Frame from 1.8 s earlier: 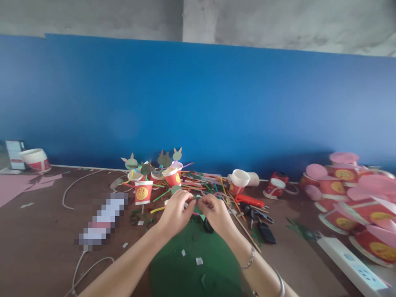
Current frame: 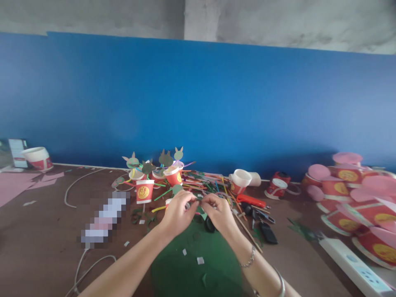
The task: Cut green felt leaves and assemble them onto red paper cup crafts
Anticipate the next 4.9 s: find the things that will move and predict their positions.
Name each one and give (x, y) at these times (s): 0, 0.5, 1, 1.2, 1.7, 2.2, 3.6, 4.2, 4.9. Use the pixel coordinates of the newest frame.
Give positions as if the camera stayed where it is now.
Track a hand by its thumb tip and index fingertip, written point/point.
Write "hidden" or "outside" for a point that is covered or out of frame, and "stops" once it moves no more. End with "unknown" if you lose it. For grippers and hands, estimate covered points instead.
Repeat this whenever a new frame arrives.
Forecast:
red paper cup craft with green head and pink and yellow arms: hidden (176, 226) (175, 220) (176, 221) (189, 238) (192, 239) (193, 243) (188, 232) (178, 233)
small green felt leaf: (199, 200) (200, 203) (200, 204) (202, 203) (209, 192) (209, 193) (209, 192) hidden hidden
left hand: (197, 202)/(197, 206) (192, 202)/(192, 205) (184, 197)/(186, 195) (181, 197)/(185, 197) (202, 214)/(206, 219) (204, 217)/(207, 222) (207, 221)/(209, 225) (196, 205)/(199, 207) (186, 203)/(188, 206)
right hand: (204, 203)/(202, 209) (204, 210)/(199, 205) (202, 207)/(200, 208) (203, 205)/(202, 206) (211, 192)/(211, 193) (210, 192)/(210, 192) (210, 194)/(213, 187) (213, 197)/(208, 187) (223, 206)/(218, 208)

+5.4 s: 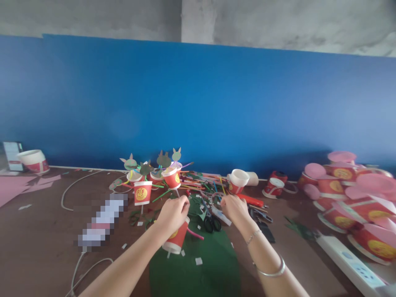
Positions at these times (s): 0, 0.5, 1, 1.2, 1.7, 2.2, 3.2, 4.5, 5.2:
thin white tape roll: (217, 201) (217, 201) (217, 201) (218, 201) (205, 195) (200, 195) (196, 198) (220, 204) (220, 204)
left hand: (186, 205)/(188, 208) (186, 204)/(188, 207) (186, 204)/(189, 206) (186, 204)/(189, 205) (192, 205)/(199, 194) (195, 205)/(201, 199) (193, 204)/(195, 204) (187, 199)/(190, 200) (189, 198)/(191, 201)
right hand: (228, 207)/(222, 208) (228, 207)/(222, 208) (228, 208)/(222, 208) (228, 210)/(221, 211) (207, 204)/(205, 206) (202, 204)/(204, 209) (199, 204)/(199, 211) (191, 239)/(192, 243) (189, 244)/(189, 242)

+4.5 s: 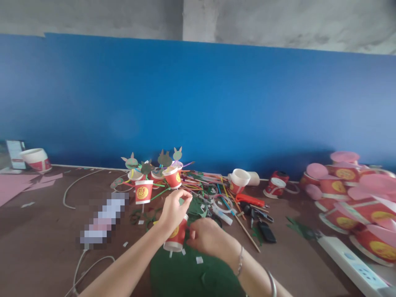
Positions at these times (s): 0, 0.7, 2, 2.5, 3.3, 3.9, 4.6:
small green felt leaf: hidden hidden hidden (199, 211) (198, 199) (198, 199) (201, 198)
left hand: (188, 198)/(191, 199) (190, 197)/(192, 200) (190, 197)/(192, 200) (192, 197)/(194, 200) (195, 197)/(196, 199) (195, 197)/(196, 199) (194, 204)/(201, 196)
right hand: (192, 238)/(192, 242) (190, 243)/(190, 241) (188, 247)/(192, 242) (201, 216)/(198, 218) (200, 198)/(201, 201) (201, 198)/(201, 199) (203, 196)/(204, 198)

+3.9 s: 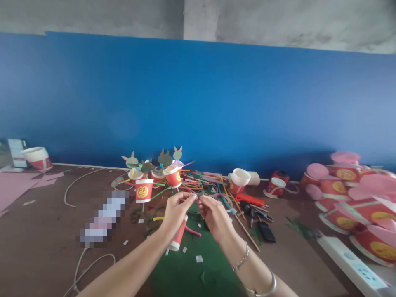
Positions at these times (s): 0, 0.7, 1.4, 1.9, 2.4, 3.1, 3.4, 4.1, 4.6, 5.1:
left hand: (195, 197)/(196, 198) (194, 203)/(201, 195) (191, 204)/(202, 196) (192, 205)/(205, 198) (193, 198)/(195, 191) (174, 189)/(176, 187) (180, 203)/(180, 194) (191, 208)/(194, 205) stops
right hand: (201, 197)/(201, 198) (203, 196)/(204, 197) (202, 196)/(203, 203) (204, 197)/(208, 204) (203, 198)/(204, 204) (201, 194)/(203, 202) (198, 199)/(201, 206) stops

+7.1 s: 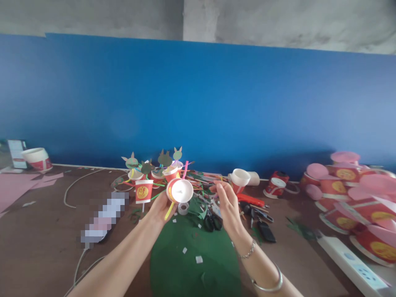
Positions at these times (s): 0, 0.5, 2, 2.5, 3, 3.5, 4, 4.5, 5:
red paper cup craft with green head and pink and yellow arms: (180, 191) (182, 219) (166, 229) stops
thin white tape roll: hidden (221, 203) (220, 203) (211, 202) (208, 205) (206, 209) (205, 212) (210, 213) (219, 207)
left hand: (177, 187)/(179, 185) (180, 186)/(180, 188) (206, 243)/(220, 229) (194, 220)/(197, 209) (201, 219)/(203, 211) (201, 219)/(203, 211) (201, 220)/(203, 222) (201, 222)/(204, 225) (194, 214)/(203, 218)
right hand: (220, 185)/(214, 187) (201, 237)/(193, 232) (225, 206)/(219, 203) (214, 212)/(210, 215) (209, 216)/(205, 218) (208, 220)/(206, 224) (207, 220)/(205, 225) (206, 219)/(208, 229) (223, 207)/(219, 208)

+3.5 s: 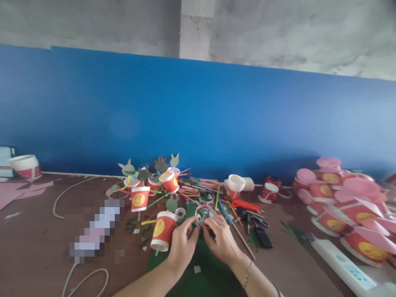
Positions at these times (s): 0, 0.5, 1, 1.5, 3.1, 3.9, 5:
thin white tape roll: (203, 214) (202, 218) (208, 218) (216, 213) (222, 210) stops
small green felt leaf: hidden hidden hidden hidden (194, 231) (197, 229) (202, 223)
left hand: (199, 226)/(200, 218) (198, 227)/(200, 229) (198, 229)/(201, 232) (191, 220)/(201, 224) (188, 214)/(203, 218) unknown
right hand: (206, 226)/(204, 231) (205, 226)/(202, 232) (203, 226)/(205, 236) (220, 213)/(216, 215) (200, 239)/(198, 242) (201, 237)/(198, 232) (206, 220)/(208, 230)

